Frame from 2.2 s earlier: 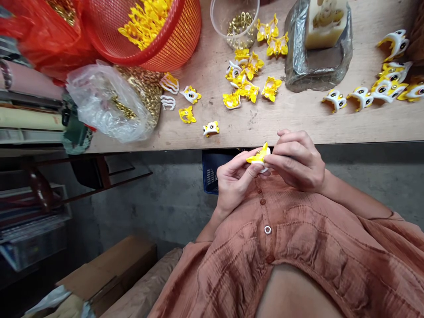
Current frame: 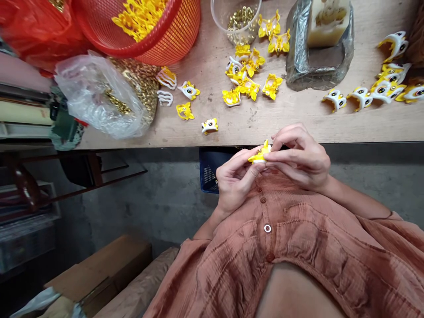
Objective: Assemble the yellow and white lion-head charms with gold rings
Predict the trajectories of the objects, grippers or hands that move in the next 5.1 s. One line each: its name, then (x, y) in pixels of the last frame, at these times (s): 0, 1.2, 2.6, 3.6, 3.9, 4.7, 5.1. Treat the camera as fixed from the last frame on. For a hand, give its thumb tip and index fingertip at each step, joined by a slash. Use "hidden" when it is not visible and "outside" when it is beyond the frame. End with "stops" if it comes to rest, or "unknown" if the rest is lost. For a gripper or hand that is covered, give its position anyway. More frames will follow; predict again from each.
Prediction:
left hand: (267, 170)/(263, 149) (268, 172)/(264, 151) (263, 163)/(261, 140) (261, 161)/(258, 142) (264, 162)/(261, 142) (270, 160)/(267, 139) (271, 161)/(267, 139)
right hand: (269, 167)/(263, 163) (264, 161)/(257, 149) (267, 157)/(264, 147) (275, 157)/(278, 153) (280, 154)/(279, 149) (278, 156)/(275, 151) (278, 158)/(269, 158)

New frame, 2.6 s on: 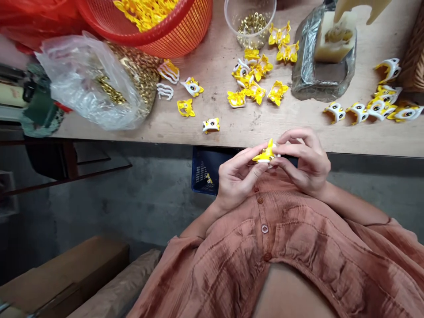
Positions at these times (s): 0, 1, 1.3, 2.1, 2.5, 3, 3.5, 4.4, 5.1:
yellow and white lion-head charm: (265, 154) (268, 163) (272, 164) (276, 165) (276, 164) (275, 168) (279, 170) (278, 168) (275, 164)
left hand: (269, 168)/(269, 145) (267, 166)/(263, 147) (270, 167)/(267, 146) (277, 166)/(273, 144) (277, 167)/(273, 144) (277, 168)/(274, 148) (278, 170)/(276, 149) (274, 175)/(276, 153) (273, 173)/(270, 151)
right hand: (273, 162)/(272, 152) (282, 162)/(285, 159) (286, 160)/(286, 155) (283, 161)/(282, 157) (283, 164)/(277, 163) (284, 163)/(277, 160) (285, 165)/(279, 163) (274, 171)/(271, 144) (270, 169)/(264, 152)

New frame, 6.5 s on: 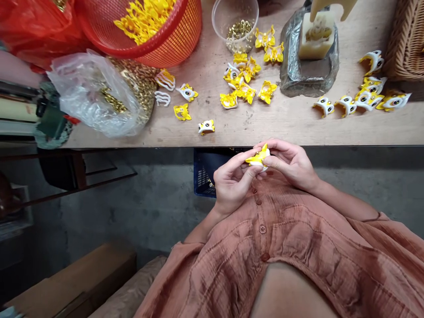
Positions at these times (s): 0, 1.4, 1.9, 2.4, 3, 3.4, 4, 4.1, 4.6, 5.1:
yellow and white lion-head charm: (258, 157) (335, 116) (344, 107) (337, 107) stops
yellow and white lion-head charm: (266, 92) (266, 92) (266, 92) (266, 92) (265, 99) (259, 101) (221, 129) (212, 132) (222, 139) (238, 79)
small gold ring: hidden hidden hidden hidden hidden hidden hidden hidden (239, 119) (242, 70)
left hand: (264, 169)/(260, 151) (302, 164)/(312, 149) unknown
right hand: (261, 161)/(257, 151) (334, 122)/(340, 108) (341, 116)/(354, 100) (275, 107)/(269, 94) (238, 27)/(236, 42) (232, 38)/(234, 37) (213, 34)/(235, 55) (220, 68)/(240, 79) (239, 126)/(244, 114) (242, 79)/(247, 69)

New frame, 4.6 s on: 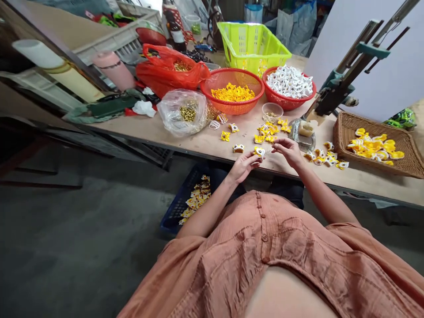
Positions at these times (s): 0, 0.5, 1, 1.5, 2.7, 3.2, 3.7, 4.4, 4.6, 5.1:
yellow and white lion-head charm: (258, 152) (274, 128) (279, 118) (277, 124) (277, 120) (277, 122) (278, 122) (278, 122) (277, 123) (307, 139)
small gold ring: (272, 144) (284, 124) hidden hidden hidden hidden hidden hidden hidden hidden
left hand: (260, 157)/(261, 155) (275, 127)/(273, 125) (279, 121)/(279, 119) (280, 124)/(279, 122) (278, 124)/(277, 120) (279, 125)/(278, 122) (279, 125)/(280, 120) (279, 126)/(279, 121) (278, 127)/(279, 122) (299, 142)/(301, 133)
right hand: (274, 146)/(274, 143) (284, 126)/(284, 125) (285, 121)/(285, 119) (282, 122)/(280, 121) (282, 124)/(280, 119) (281, 127)/(278, 123) (282, 121)/(283, 119) (282, 121)/(280, 121) (279, 123)/(279, 122) (310, 141)/(314, 136)

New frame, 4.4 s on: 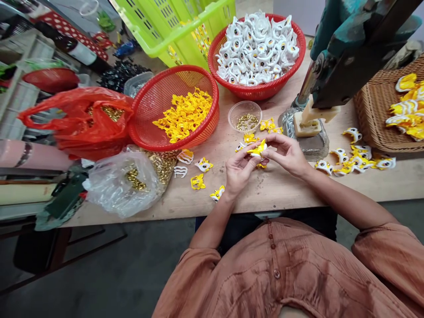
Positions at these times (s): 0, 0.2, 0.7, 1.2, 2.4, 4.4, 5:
yellow and white lion-head charm: (258, 148) (258, 150) (316, 174) (366, 180) stops
yellow and white lion-head charm: (217, 193) (217, 193) (217, 193) (217, 193) (259, 196) (233, 182) (239, 190)
left hand: (261, 159)/(259, 144) (261, 158)/(260, 144) (304, 185)/(302, 161) (270, 203)/(272, 192) (252, 208)/(244, 194) (229, 199)/(227, 184) (232, 200)/(234, 186)
right hand: (261, 154)/(261, 146) (259, 155)/(260, 145) (322, 181)/(328, 167) (372, 179)/(375, 170) (265, 210)/(262, 196) unknown

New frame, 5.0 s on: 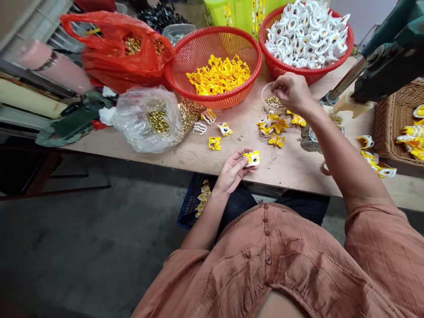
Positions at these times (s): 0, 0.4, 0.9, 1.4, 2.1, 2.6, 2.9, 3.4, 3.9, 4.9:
yellow and white lion-head charm: (252, 158) (267, 162) (279, 166) (280, 164) (282, 163) (285, 163) (285, 162) (286, 162) (288, 161) (293, 161)
small gold ring: hidden (289, 152) (299, 157) (299, 155) (301, 157) (296, 163) (296, 163) (301, 162) (299, 162) hidden
left hand: (251, 159)/(251, 151) (267, 164)/(265, 155) (278, 166)/(276, 160) (281, 166)/(277, 158) (282, 166)/(278, 158) (285, 167)/(281, 158) (287, 168)/(282, 158) (287, 168)/(282, 158) (288, 167)/(283, 156) (295, 170)/(289, 158)
right hand: (273, 93)/(270, 95) (290, 156)/(288, 151) (301, 160)/(299, 155) (302, 156)/(298, 154) (301, 160)/(300, 156) (296, 167)/(296, 162) (295, 167)/(296, 161) (298, 166)/(301, 162) (298, 165)/(299, 164) (296, 169)/(294, 164)

